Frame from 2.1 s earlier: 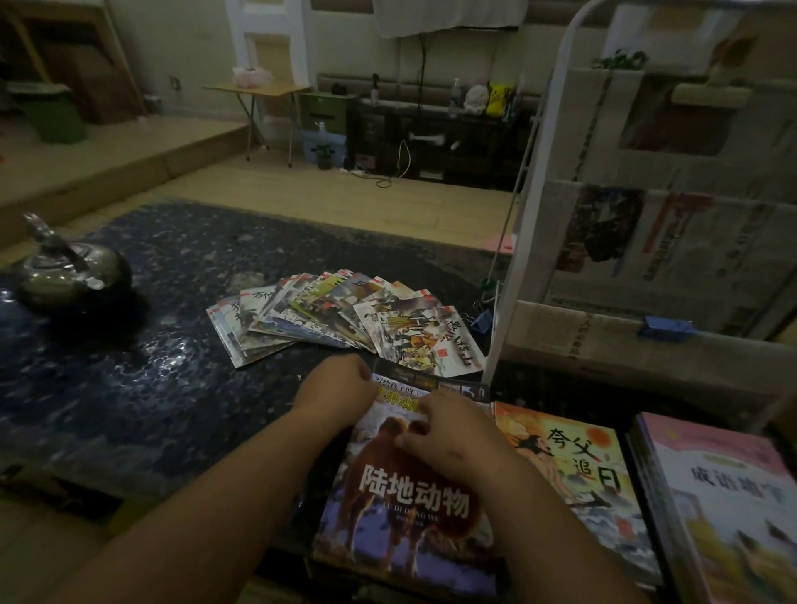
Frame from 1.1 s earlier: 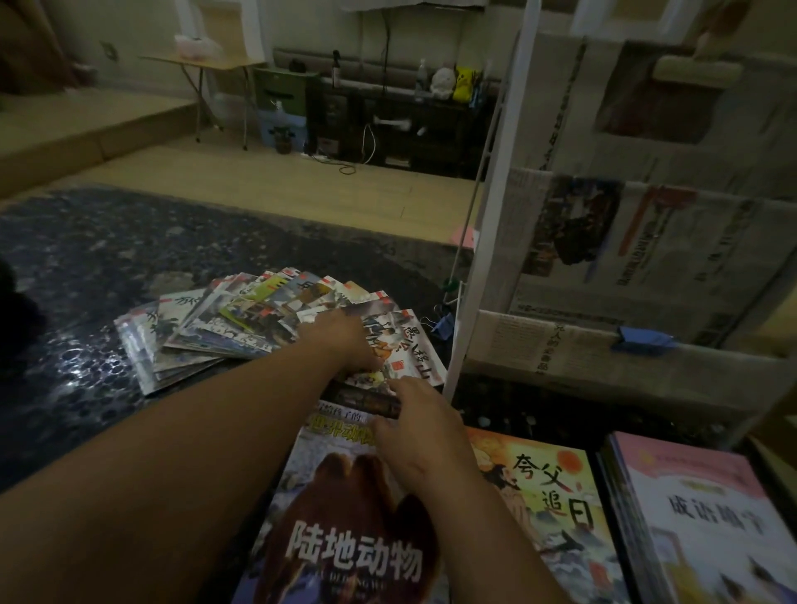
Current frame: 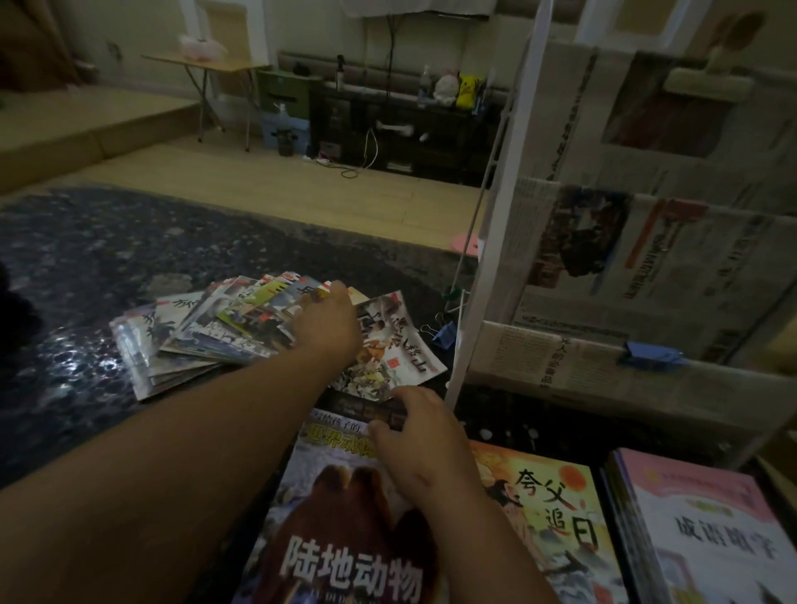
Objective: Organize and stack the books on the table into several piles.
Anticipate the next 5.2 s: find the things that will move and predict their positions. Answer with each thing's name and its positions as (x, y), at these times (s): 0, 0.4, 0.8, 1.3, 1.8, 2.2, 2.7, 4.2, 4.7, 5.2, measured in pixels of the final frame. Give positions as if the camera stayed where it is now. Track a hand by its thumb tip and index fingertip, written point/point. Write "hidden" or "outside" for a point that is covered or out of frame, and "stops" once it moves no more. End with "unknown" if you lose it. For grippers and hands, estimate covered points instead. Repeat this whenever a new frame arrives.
white picture book with villagers (愚公移山): (384, 346) (307, 296) (213, 385) (205, 489) (204, 494) (211, 491) (211, 489) (230, 508) stops
mauve picture book (牛郎织女): hidden (384, 341) (384, 341) (384, 341) (384, 341) (384, 341) (384, 341) (374, 345) (358, 325) (254, 349)
left hand: (349, 326)/(334, 293) (256, 283)/(243, 285) (154, 378)/(141, 376) (147, 485)/(106, 470) (142, 505)/(195, 421) (143, 506)/(196, 418) (117, 535)/(189, 423) (354, 338)/(319, 308) (309, 293)/(302, 292) (170, 345)/(177, 326)
right hand: (371, 412)/(386, 380) (324, 400)/(350, 361) (247, 432)/(276, 378) (177, 519)/(206, 451) (187, 521)/(215, 459) (170, 562)/(220, 461) (180, 557)/(216, 461) (347, 383)/(360, 349) (343, 386)/(359, 355) (286, 391)/(306, 349)

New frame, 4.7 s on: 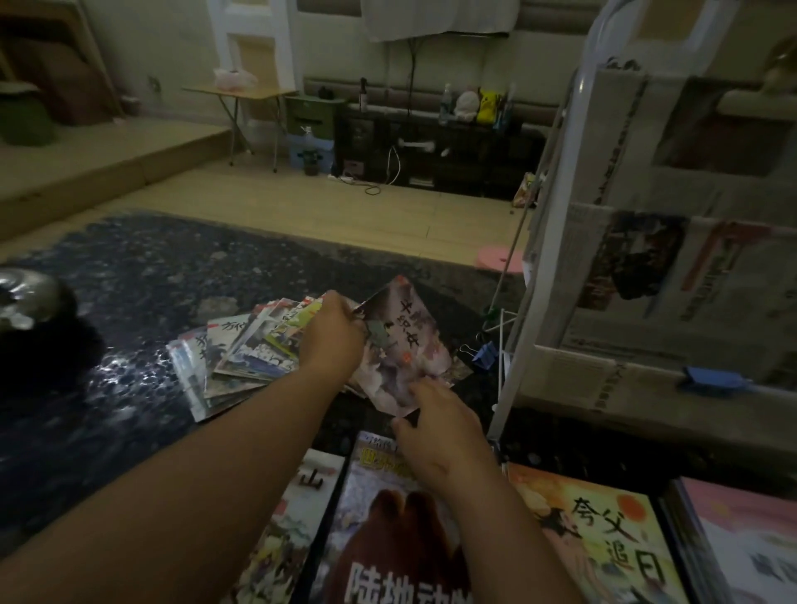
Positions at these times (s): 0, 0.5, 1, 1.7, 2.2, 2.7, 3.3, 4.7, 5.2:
mauve picture book (牛郎织女): (398, 346) (291, 381) (228, 476) (217, 541) (222, 540) (215, 545) (260, 544) stops
white picture book with pig (猪八戒吃西瓜): hidden (400, 363) (400, 363) (400, 363) (400, 363) (400, 363) (400, 363) (288, 378) (256, 474)
left hand: (354, 317)/(347, 316) (231, 371)/(237, 353) (199, 421)/(212, 406) (188, 459)/(183, 464) (188, 479)/(185, 464) (184, 469)/(181, 459) (348, 381)/(340, 354) (228, 390)/(231, 372) (204, 447)/(203, 429)
right hand: (393, 410)/(406, 378) (342, 417)/(357, 374) (297, 486)/(316, 444) (252, 559)/(283, 491) (268, 548)/(288, 486) (267, 522)/(283, 480) (373, 426)/(393, 386) (343, 399)/(351, 374) (302, 492)/(292, 469)

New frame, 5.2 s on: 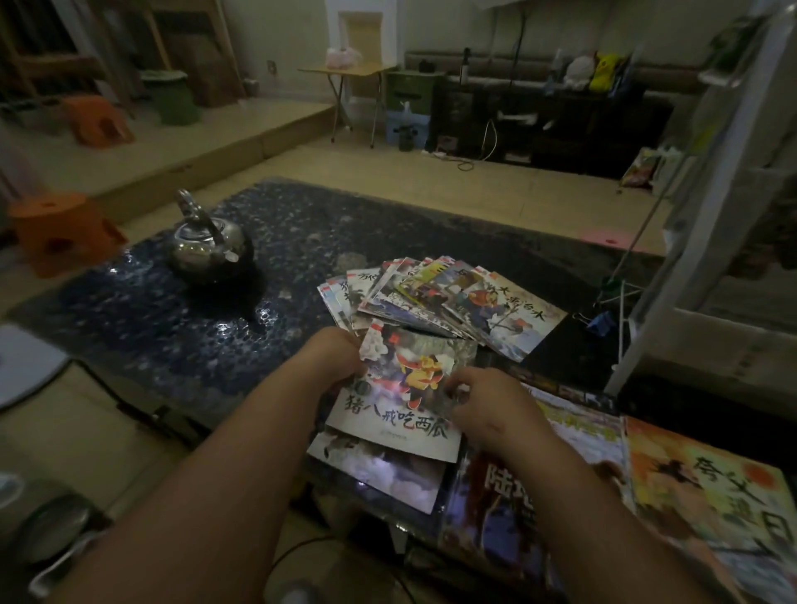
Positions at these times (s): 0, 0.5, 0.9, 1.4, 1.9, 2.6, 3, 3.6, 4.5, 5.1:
white picture book with pig (猪八戒吃西瓜): (405, 389) (388, 422) (385, 424) (383, 428) (382, 428) (390, 457) (390, 457) (390, 457) (390, 457) hidden
beige and blue picture book (大禹治水): (506, 314) (506, 314) (506, 314) (506, 314) (506, 314) (506, 314) (513, 315) (499, 288) (400, 387) (384, 425)
left hand: (367, 362)/(361, 350) (351, 392)/(347, 380) (354, 398)/(341, 382) (353, 399)/(341, 385) (354, 398)/(343, 383) (472, 321)/(458, 300) (488, 321)/(446, 292) (456, 294)/(467, 279) (364, 364)/(363, 350) (360, 394)/(343, 392)
right hand: (447, 404)/(436, 388) (420, 428)/(429, 392) (407, 452)/(424, 416) (400, 456)/(421, 417) (409, 443)/(421, 420) (506, 357)/(512, 331) (511, 346)/(520, 325) (512, 344)/(521, 318) (456, 398)/(446, 387) (445, 422)/(433, 406)

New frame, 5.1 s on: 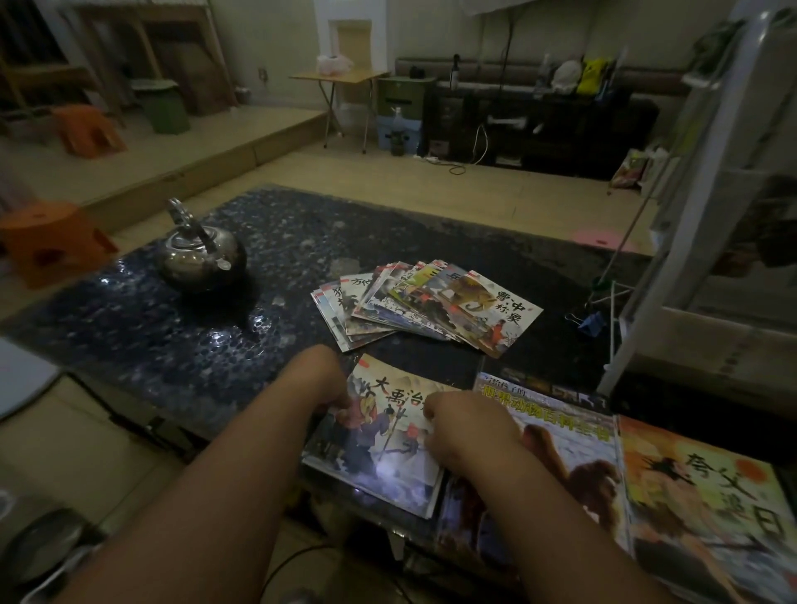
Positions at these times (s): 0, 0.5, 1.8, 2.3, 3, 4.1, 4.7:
beige and blue picture book (大禹治水): (380, 430) (381, 432) (404, 442) (404, 442) (404, 442) hidden hidden
elephant picture book (曹冲称象): (488, 311) (488, 311) (495, 310) (484, 307) (441, 287) (382, 424) (383, 432)
left hand: (355, 400)/(338, 398) (359, 417)/(335, 400) (477, 319)/(430, 295) (449, 300)/(421, 269) (388, 300)/(401, 295) (348, 372)/(344, 365) (348, 390)/(337, 381)
right hand: (439, 425)/(428, 409) (411, 440)/(425, 419) (507, 349)/(510, 326) (509, 349)/(514, 327) (504, 327)/(514, 304) (432, 426)/(426, 405) (417, 447)/(431, 423)

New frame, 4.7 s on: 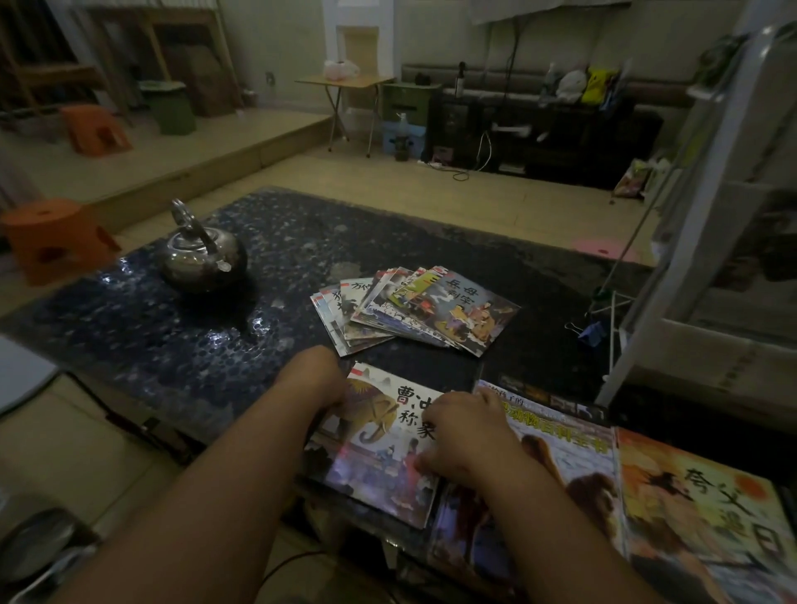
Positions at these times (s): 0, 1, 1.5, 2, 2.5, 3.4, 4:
elephant picture book (曹冲称象): (379, 438) (393, 447) (393, 447) (393, 447) (393, 447) hidden hidden
gray-blue picture book (岳母刺字): (463, 313) (463, 313) (469, 311) (476, 300) (449, 325) (381, 431) (374, 438)
left hand: (344, 396)/(333, 386) (402, 334)/(397, 318) (452, 313)/(423, 293) (436, 291)/(433, 291) (399, 341)/(410, 327) (336, 395)/(332, 390) (333, 403)/(323, 390)
right hand: (412, 455)/(427, 431) (458, 378)/(474, 345) (494, 362)/(515, 329) (505, 356)/(524, 329) (490, 341)/(511, 309) (428, 416)/(426, 386) (418, 428)/(432, 401)

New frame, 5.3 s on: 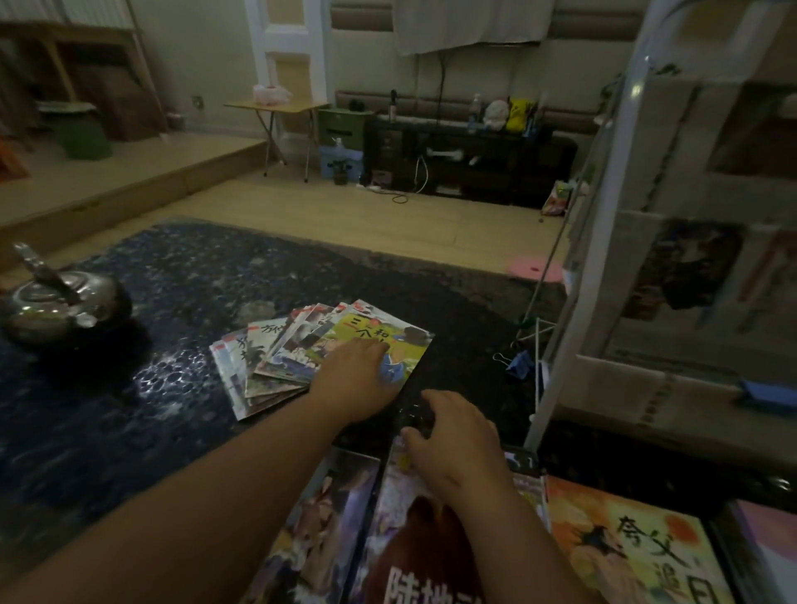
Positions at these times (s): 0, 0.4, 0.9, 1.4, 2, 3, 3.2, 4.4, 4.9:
green picture book with monks (三个和尚): (374, 344) (377, 349) (413, 366) (366, 428) (301, 489) (278, 523) (276, 525) (314, 530) (314, 530)
tiger picture book (武松打虎): hidden hidden (366, 347) (366, 347) (366, 347) (366, 347) (366, 347) (374, 349) (389, 366)
left hand: (401, 380)/(385, 345) (400, 391)/(391, 377) (388, 389)/(401, 361) (269, 420)/(306, 377) (246, 454)/(248, 445) (230, 470)/(221, 459) (225, 465)/(209, 466) (381, 381)/(376, 377) (361, 387)/(373, 382)
right hand: (403, 417)/(423, 380) (409, 419)/(429, 385) (445, 376)/(453, 347) (431, 439)/(403, 406) (372, 477)/(337, 452) (311, 552)/(331, 488) (309, 554)/(331, 486) (414, 423)/(427, 389) (428, 388)/(438, 361)

